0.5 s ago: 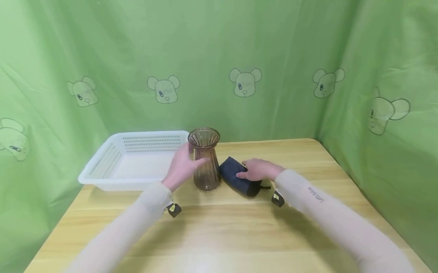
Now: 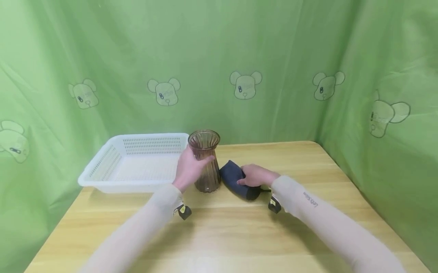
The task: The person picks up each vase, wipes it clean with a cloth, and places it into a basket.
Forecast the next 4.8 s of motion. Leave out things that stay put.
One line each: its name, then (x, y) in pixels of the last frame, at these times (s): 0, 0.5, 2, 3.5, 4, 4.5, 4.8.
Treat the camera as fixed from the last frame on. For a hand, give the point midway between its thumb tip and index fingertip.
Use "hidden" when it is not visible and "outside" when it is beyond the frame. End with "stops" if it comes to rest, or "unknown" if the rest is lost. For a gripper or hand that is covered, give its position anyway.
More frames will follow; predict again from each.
dark rolled cloth: (240, 180) (240, 183) (233, 183) (232, 169) (234, 180) (234, 178) (233, 166)
right hand: (249, 180) (251, 182) (236, 166) (235, 151) (234, 163) (235, 162) (234, 150)

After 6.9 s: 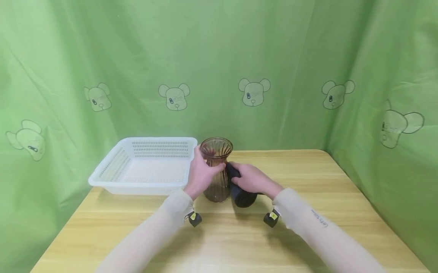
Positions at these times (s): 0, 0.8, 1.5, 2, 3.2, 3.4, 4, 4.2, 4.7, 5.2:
dark rolled cloth: (241, 186) (242, 195) (238, 175) (239, 196) (237, 189) (239, 194) (239, 174) (238, 181) (239, 193) (239, 175)
right hand: (240, 170) (242, 179) (239, 157) (240, 178) (238, 172) (239, 177) (238, 155) (238, 165) (240, 178) (240, 157)

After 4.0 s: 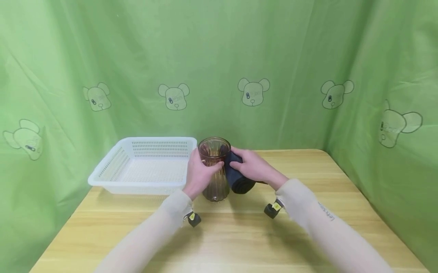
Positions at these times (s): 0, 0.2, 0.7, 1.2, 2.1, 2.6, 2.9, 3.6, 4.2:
dark rolled cloth: (239, 174) (238, 181) (239, 193) (239, 175) (240, 191) (238, 175) (240, 187) (239, 171) (240, 194)
right hand: (238, 155) (237, 165) (239, 178) (239, 157) (241, 175) (240, 157) (239, 170) (242, 152) (244, 186)

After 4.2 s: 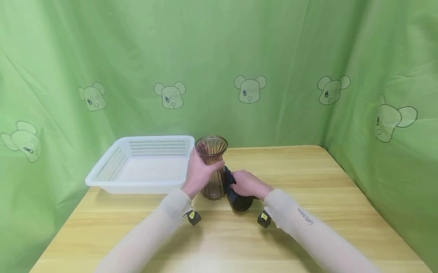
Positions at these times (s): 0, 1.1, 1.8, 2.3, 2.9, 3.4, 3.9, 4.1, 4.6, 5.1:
dark rolled cloth: (238, 191) (237, 192) (235, 174) (237, 192) (236, 173) (237, 191) (236, 175) (235, 174) (236, 192) (235, 175)
right hand: (242, 184) (238, 179) (235, 158) (239, 182) (235, 159) (239, 181) (234, 160) (234, 160) (238, 183) (233, 162)

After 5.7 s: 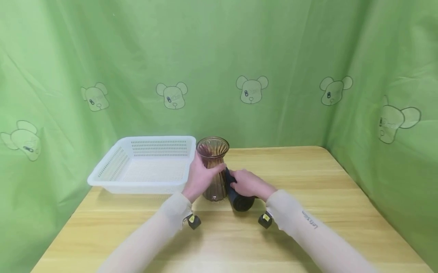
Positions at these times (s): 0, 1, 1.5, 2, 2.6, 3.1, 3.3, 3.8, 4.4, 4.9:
dark rolled cloth: (240, 191) (240, 185) (241, 182) (240, 180) (242, 187) (240, 176) (239, 183) (241, 188) (239, 180) (241, 189)
right hand: (239, 177) (239, 170) (239, 166) (239, 166) (240, 172) (239, 163) (238, 169) (239, 172) (237, 166) (239, 173)

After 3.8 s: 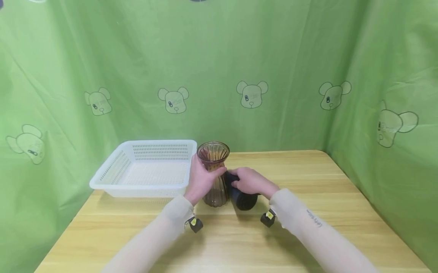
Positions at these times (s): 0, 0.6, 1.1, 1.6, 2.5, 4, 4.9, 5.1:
dark rolled cloth: (242, 191) (239, 184) (242, 192) (240, 180) stops
right hand: (240, 175) (238, 170) (240, 176) (238, 165) stops

